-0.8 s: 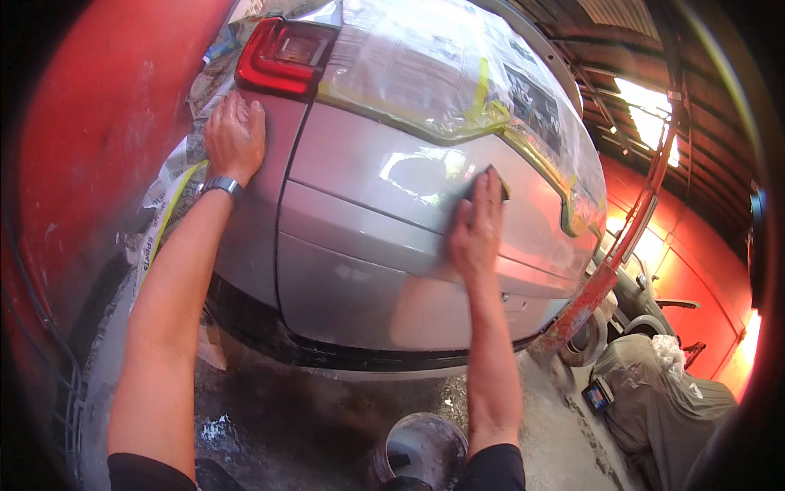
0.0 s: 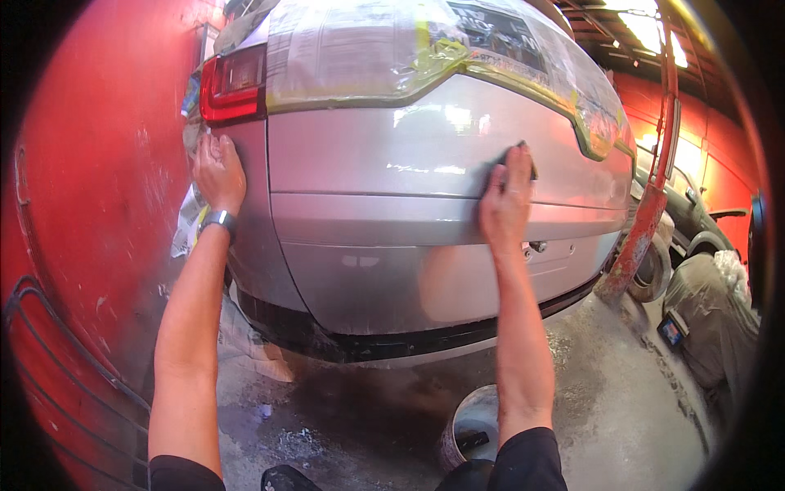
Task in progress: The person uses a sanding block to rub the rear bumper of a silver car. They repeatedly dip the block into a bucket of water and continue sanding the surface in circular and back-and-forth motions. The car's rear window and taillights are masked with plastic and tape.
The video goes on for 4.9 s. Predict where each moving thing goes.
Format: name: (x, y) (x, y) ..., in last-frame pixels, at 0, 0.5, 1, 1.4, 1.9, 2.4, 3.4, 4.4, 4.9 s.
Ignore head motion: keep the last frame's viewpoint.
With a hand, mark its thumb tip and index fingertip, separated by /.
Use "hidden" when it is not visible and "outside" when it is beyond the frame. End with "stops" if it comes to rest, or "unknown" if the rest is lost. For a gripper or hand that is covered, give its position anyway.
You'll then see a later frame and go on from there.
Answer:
sanding block with sandpaper: (519, 169) (427, 161) (460, 120) (470, 110) (332, 158) (406, 138) (297, 190) (426, 222) (426, 219)
left hand: (224, 137)/(208, 133) (225, 139)/(209, 134) (227, 141)/(210, 137) (227, 139)/(212, 134) (234, 138)/(212, 135) (236, 135)/(212, 133) (235, 135)/(217, 132) (207, 139)/(195, 127) (216, 137)/(204, 139)
right hand: (494, 171)/(507, 146) (415, 170)/(420, 131) (431, 134)/(442, 100) (440, 126)/(447, 90) (327, 189)/(313, 147) (387, 170)/(379, 128) (295, 229)/(282, 187) (402, 249)/(415, 206) (395, 241)/(400, 199)

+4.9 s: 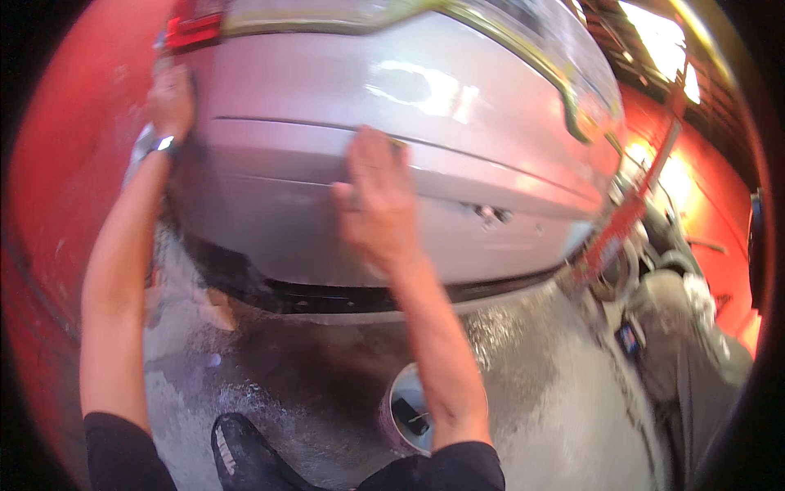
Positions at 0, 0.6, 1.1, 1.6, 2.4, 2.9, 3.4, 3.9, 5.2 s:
sanding block with sandpaper: (380, 162) (374, 161) (296, 148) (264, 137) (290, 166) (355, 184) (366, 168) (527, 210) (453, 171)
left hand: (182, 66)/(172, 69) (199, 61)/(181, 62) (199, 141)/(176, 130) (226, 210)/(192, 202) (219, 214)/(189, 204) (210, 219)/(188, 206) (203, 214)/(183, 201) (196, 209)/(178, 197) (195, 216)/(176, 202)
right hand: (342, 182)/(354, 137) (329, 191)/(333, 145) (264, 178)/(266, 137) (240, 173)/(242, 131) (278, 200)/(251, 163) (321, 213)/(309, 172) (353, 198)/(362, 160) (497, 209)/(518, 193) (414, 196)/(436, 162)

